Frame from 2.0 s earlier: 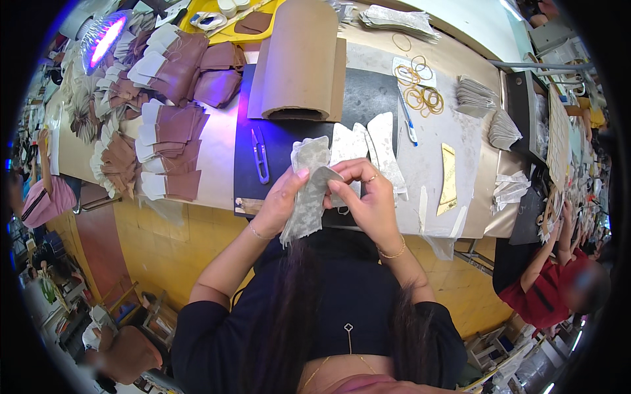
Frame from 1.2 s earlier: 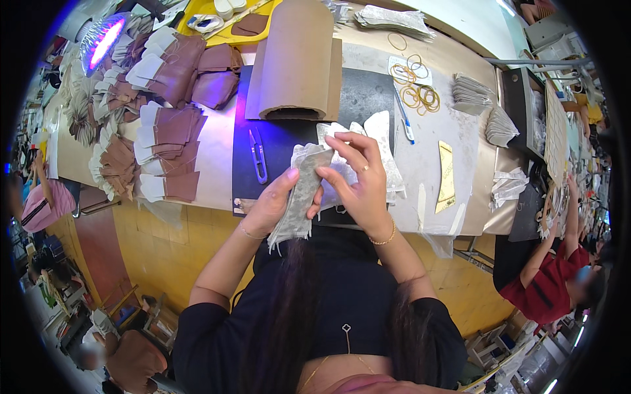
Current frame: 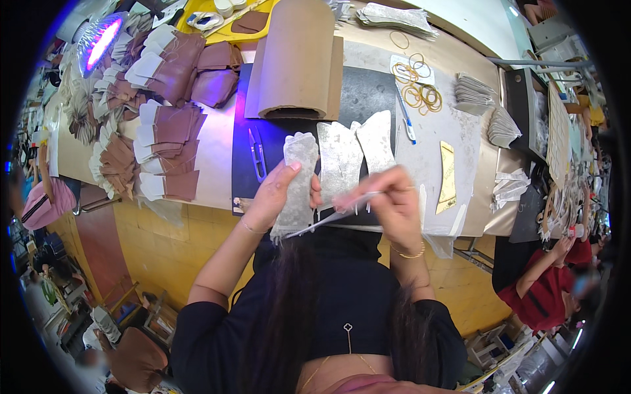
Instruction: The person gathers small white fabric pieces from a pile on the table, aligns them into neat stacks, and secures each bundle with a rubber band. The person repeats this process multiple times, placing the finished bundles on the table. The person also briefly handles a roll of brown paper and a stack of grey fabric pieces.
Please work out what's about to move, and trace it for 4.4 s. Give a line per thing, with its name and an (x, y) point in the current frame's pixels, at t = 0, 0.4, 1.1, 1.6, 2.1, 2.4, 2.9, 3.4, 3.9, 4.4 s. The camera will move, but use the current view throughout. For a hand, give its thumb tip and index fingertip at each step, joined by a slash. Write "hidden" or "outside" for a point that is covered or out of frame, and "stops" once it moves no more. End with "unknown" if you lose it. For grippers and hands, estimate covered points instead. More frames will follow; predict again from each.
stack of silver-grey fabric pieces: (296, 185) (283, 184) (292, 185) (302, 195) (288, 185) (287, 187) (294, 188) (303, 196) (285, 185) (285, 182)
single silver-grey fabric piece: (330, 217) (340, 183) hidden hidden hidden hidden hidden hidden hidden hidden
single silver-grey fabric piece: hidden hidden hidden hidden (387, 232) (333, 166) hidden hidden hidden hidden
single silver-grey fabric piece: hidden hidden hidden hidden hidden hidden hidden (316, 183) (345, 198) hidden
left hand: (297, 160)/(315, 161) (274, 154)/(306, 156) (300, 162)/(316, 163) (306, 162)/(328, 177) (289, 156)/(308, 161) (294, 169)/(306, 170) (300, 160)/(315, 170) (306, 161)/(329, 169) (277, 153)/(307, 158) (280, 149)/(302, 151)
right hand: (373, 192)/(376, 184) (348, 144)/(357, 128) (462, 176)/(458, 167) (325, 180)/(330, 145) (400, 176)/(407, 170) (324, 163)/(331, 132) (438, 155)/(436, 152) (337, 181)/(338, 166) (350, 154)/(354, 137) (397, 181)/(400, 170)

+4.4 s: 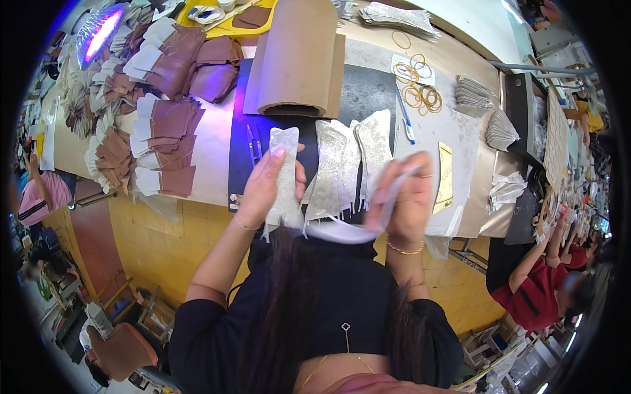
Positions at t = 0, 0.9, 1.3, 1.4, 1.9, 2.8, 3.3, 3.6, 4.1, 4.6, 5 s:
stack of silver-grey fabric pieces: (283, 179) (286, 183) (297, 190) (300, 193) (275, 182) (295, 187) (289, 186) (273, 179) (368, 167) hidden hidden
pile of silver-white fabric pieces with strings: (333, 169) (333, 169) (333, 169) (333, 169) (333, 169) (333, 169) (333, 169) (333, 169) (333, 169) (344, 183) (355, 182)
pile of silver-white fabric pieces: (375, 153) (375, 153) (375, 153) (375, 153) (375, 153) (375, 153) (375, 153) (375, 153) (374, 155) (373, 157) (378, 167)
single silver-grey fabric piece: hidden (381, 238) (372, 151) hidden hidden hidden hidden hidden hidden hidden hidden
single silver-grey fabric piece: hidden hidden hidden hidden hidden hidden (347, 244) (353, 200) hidden hidden hidden
left hand: (279, 146)/(301, 149) (277, 145)/(311, 158) (302, 162)/(325, 166) (305, 162)/(326, 166) (268, 142)/(301, 152) (285, 149)/(323, 161) (283, 146)/(306, 158) (263, 140)/(285, 143) (296, 155)/(303, 138) (326, 151)/(330, 156) (352, 174)/(340, 145)
right hand: (397, 181)/(400, 170) (423, 171)/(422, 159) (359, 153)/(373, 120) (337, 171)/(342, 141) (401, 165)/(406, 155) (395, 138)/(404, 118) (398, 217)/(404, 204) (340, 158)/(343, 137) (356, 182)/(367, 150) (366, 164)/(397, 145) (368, 168)/(395, 151)

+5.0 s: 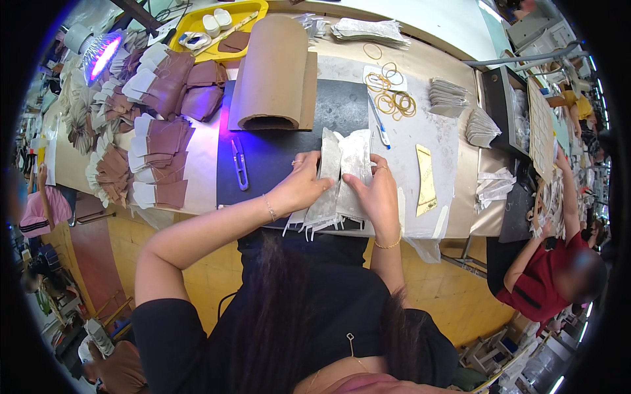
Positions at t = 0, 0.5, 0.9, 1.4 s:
pile of silver-white fabric pieces with strings: (324, 182) (328, 183) (301, 166) (302, 170)
pile of silver-white fabric pieces: (355, 172) (362, 174) (341, 152) (342, 157)
left hand: (332, 182)/(320, 156) (329, 182)/(314, 167) (295, 185)/(285, 167) (292, 182)/(285, 170)
right hand: (347, 175)/(373, 157) (358, 183)/(376, 170) (355, 172)/(358, 163) (351, 179)/(360, 169)

